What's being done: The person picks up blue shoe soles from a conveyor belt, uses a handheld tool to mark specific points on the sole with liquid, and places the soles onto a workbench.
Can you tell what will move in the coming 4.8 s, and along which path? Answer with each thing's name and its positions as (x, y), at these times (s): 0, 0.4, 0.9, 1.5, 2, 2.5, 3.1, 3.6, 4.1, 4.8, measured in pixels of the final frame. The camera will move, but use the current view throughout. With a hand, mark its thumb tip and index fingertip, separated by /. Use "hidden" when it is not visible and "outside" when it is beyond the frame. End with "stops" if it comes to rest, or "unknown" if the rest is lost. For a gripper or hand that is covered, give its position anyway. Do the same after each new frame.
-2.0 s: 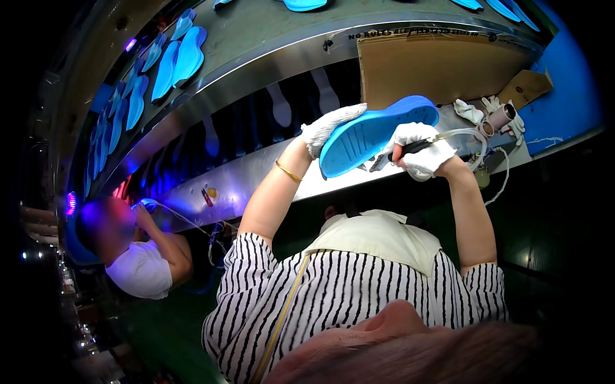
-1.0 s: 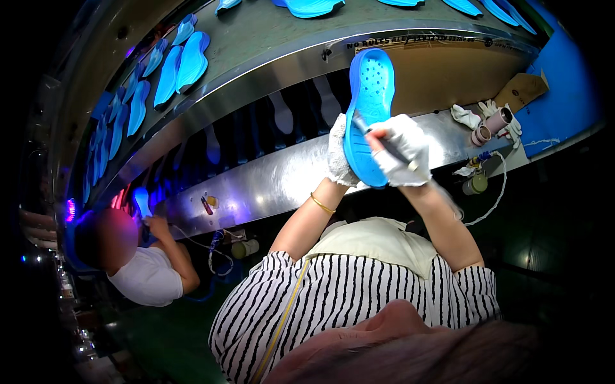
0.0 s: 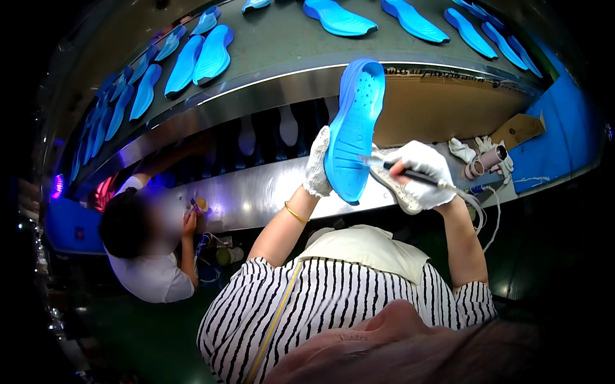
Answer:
blue shoe sole: (356, 130) (342, 116) (277, 29) stops
blue shoe sole: (213, 55) (213, 55) (213, 55) (213, 55) (181, 61) (213, 142) (334, 172) (357, 181) (347, 189) (327, 147)
black applicator brush with hose: (404, 172) (377, 155) (397, 154) (355, 151) (357, 157) (390, 161) (391, 148) (390, 167) (376, 208) (379, 210)
left hand: (323, 125)/(362, 127) (299, 107)/(348, 109) (296, 65)/(299, 49) (209, 82)/(201, 67) (188, 84)/(184, 76) (146, 106)/(170, 122) (291, 129)/(345, 126) (317, 137)/(363, 134) (310, 138)/(363, 143) (282, 145)/(350, 124)
right hand: (398, 170)/(397, 167) (367, 151)/(371, 147) (388, 156)/(395, 149) (343, 153)/(348, 144) (344, 159)/(351, 152) (376, 162)/(384, 151) (377, 147)/(387, 140) (372, 164)/(381, 158) (363, 211)/(370, 205) (362, 219)/(366, 211)

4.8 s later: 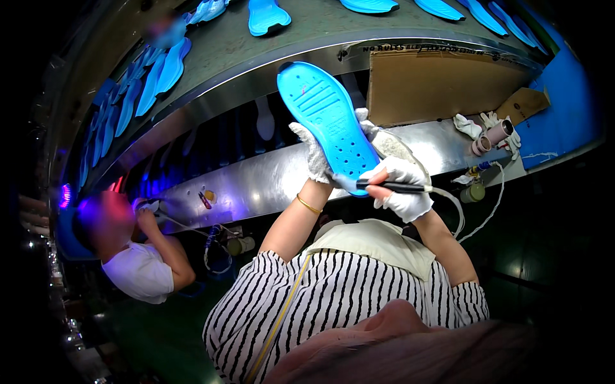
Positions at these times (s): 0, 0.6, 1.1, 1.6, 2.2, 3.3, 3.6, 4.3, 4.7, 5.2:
blue shoe sole: (329, 125) (332, 107) (364, 116) (358, 129) (320, 151) (355, 134) (350, 132) (358, 104) (352, 97) (358, 91)
black applicator brush with hose: (384, 185) (388, 174) (380, 175) (400, 160) (413, 157) (387, 180) (388, 189) (404, 171) (401, 170) (393, 184)
left hand: (284, 127)/(350, 102) (287, 131)/(358, 90) (353, 95)/(366, 99) (360, 94)/(364, 94) (308, 119)/(346, 121) (320, 115)/(363, 111) (315, 109)/(357, 106) (311, 117)/(367, 96) (309, 111)/(366, 93) (311, 95)/(368, 88)
right hand: (368, 195)/(371, 186) (375, 182)/(376, 174) (372, 186)/(372, 181) (385, 171)/(387, 166) (399, 157)/(407, 151) (374, 177)/(378, 169) (373, 188)/(377, 183) (390, 168)/(392, 167) (383, 174)/(387, 167) (383, 190)/(384, 187)

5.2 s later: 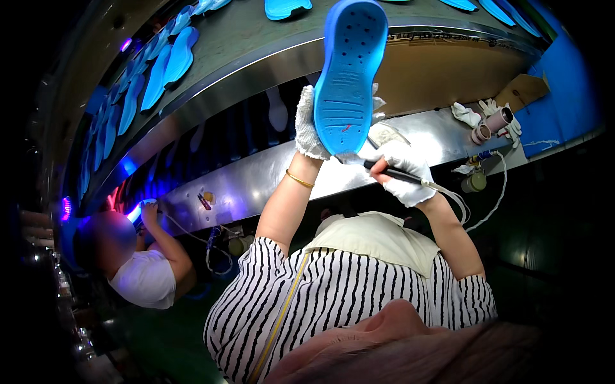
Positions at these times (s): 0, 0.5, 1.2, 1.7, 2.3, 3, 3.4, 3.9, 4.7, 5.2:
blue shoe sole: (348, 79) (371, 94) (385, 136) (381, 113) (364, 111) (371, 120) (363, 111) (275, 31) (257, 21) (257, 21)
blue shoe sole: (181, 56) (181, 56) (181, 56) (181, 56) (181, 56) (181, 56) (181, 56) (181, 56) (181, 56) (147, 68)
black applicator brush with hose: (388, 171) (385, 164) (412, 161) (415, 158) (383, 178) (423, 99) (409, 130) (409, 119) (356, 135) (361, 130)
left hand: (300, 84)/(358, 75) (334, 78)/(370, 89) (380, 105)/(387, 123) (349, 94)/(382, 107) (331, 108)/(373, 105) (334, 116)/(373, 114) (321, 119)/(351, 111) (216, 43)/(271, 16) (199, 73)/(186, 58) (193, 73)/(194, 63)
right hand: (378, 177)/(379, 174) (369, 170)/(372, 166) (394, 170)/(399, 168) (401, 163)/(404, 158) (361, 182)/(365, 176) (408, 91)/(409, 89) (393, 135)/(396, 128) (392, 123)/(395, 115) (343, 139)/(344, 134) (347, 132)/(347, 121)

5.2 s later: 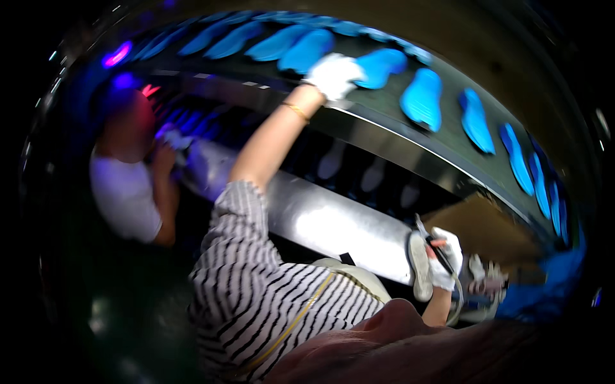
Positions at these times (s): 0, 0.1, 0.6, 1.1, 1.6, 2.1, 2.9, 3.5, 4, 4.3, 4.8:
blue shoe sole: (379, 68) (376, 72) (405, 219) (427, 259) (433, 267) (426, 264) (442, 232) (458, 232) (459, 247) (443, 248) (436, 248)
black applicator brush with hose: (437, 252) (434, 248) (460, 260) (454, 250) (456, 266) (428, 287) (436, 284) (432, 284) (432, 283) (427, 282) (440, 274)
left hand: (352, 85)/(360, 79) (363, 96)/(366, 88) (331, 94)/(359, 138) (402, 203)/(436, 221) (422, 221)/(437, 231) (414, 211)/(434, 232) (397, 204)/(445, 215) (401, 210)/(457, 213) (453, 235)/(449, 225) (456, 229)/(446, 227) (451, 225)/(441, 227)
right hand: (426, 244)/(434, 239) (424, 244)/(430, 241) (450, 254)/(458, 251) (445, 245)/(455, 242) (445, 259)/(456, 257) (415, 283)/(424, 279) (424, 281)/(429, 278) (425, 282)/(429, 279) (420, 285)/(424, 282) (413, 282)/(417, 281) (429, 278)/(434, 277)

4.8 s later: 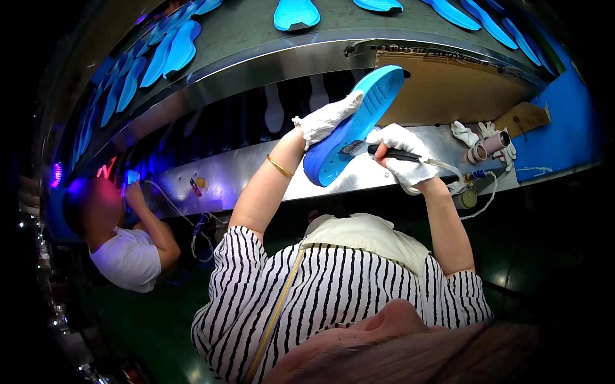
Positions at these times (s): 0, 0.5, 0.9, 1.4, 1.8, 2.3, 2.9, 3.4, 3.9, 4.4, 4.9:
blue shoe sole: (354, 127) (319, 144) (370, 147) (368, 135) (345, 123) (366, 122) (336, 95) (333, 89) (348, 100) (366, 134) (377, 144)
black applicator brush with hose: (389, 153) (408, 148) (399, 132) (403, 153) (385, 163) (414, 150) (370, 188) (379, 167) (375, 173) (377, 167) (406, 162)
left hand: (361, 96)/(366, 107) (298, 101)/(341, 107) (343, 116)/(376, 119) (328, 105)/(370, 106) (303, 97)/(353, 95) (312, 119)/(376, 115) (290, 116)/(348, 94) (283, 102)/(349, 86) (301, 93)/(357, 95) (347, 103)/(361, 118) (370, 112)/(376, 128)
right hand: (380, 164)/(382, 160) (394, 147)/(404, 141) (385, 128)/(394, 123) (384, 153)/(389, 144) (369, 166)/(374, 159) (397, 150)/(402, 144) (357, 186)/(360, 180) (363, 175)/(367, 171) (363, 179)/(367, 175) (365, 180)/(365, 176) (388, 175)/(390, 171)

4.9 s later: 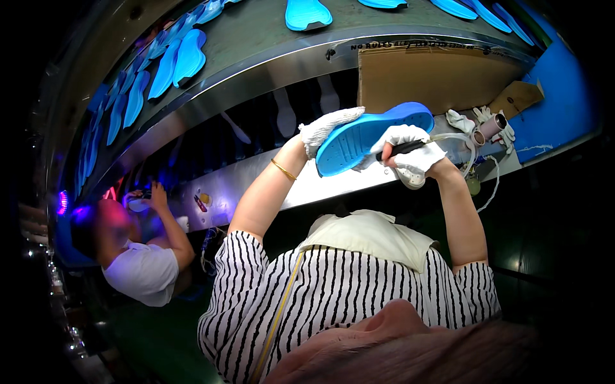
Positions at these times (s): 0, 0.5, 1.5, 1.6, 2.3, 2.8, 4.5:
blue shoe sole: (370, 136) (358, 95) (360, 121) (365, 126) (337, 101) (257, 21) (257, 21)
blue shoe sole: (189, 57) (189, 57) (189, 57) (189, 57) (189, 57) (189, 57) (212, 125)
black applicator brush with hose: (400, 150) (385, 171) (393, 147) (418, 106) (407, 148) (405, 142) (404, 141)
left hand: (360, 106)/(369, 122) (320, 97)/(368, 93) (324, 118)/(366, 119) (330, 124)/(374, 126) (299, 100)/(343, 93) (273, 38)/(281, 22) (131, 117)/(142, 101)
right hand: (384, 164)/(385, 160) (366, 172)/(371, 169) (377, 147)/(378, 144) (400, 103)/(400, 100) (396, 149)/(397, 144) (390, 144)/(394, 142) (389, 143)/(396, 134)

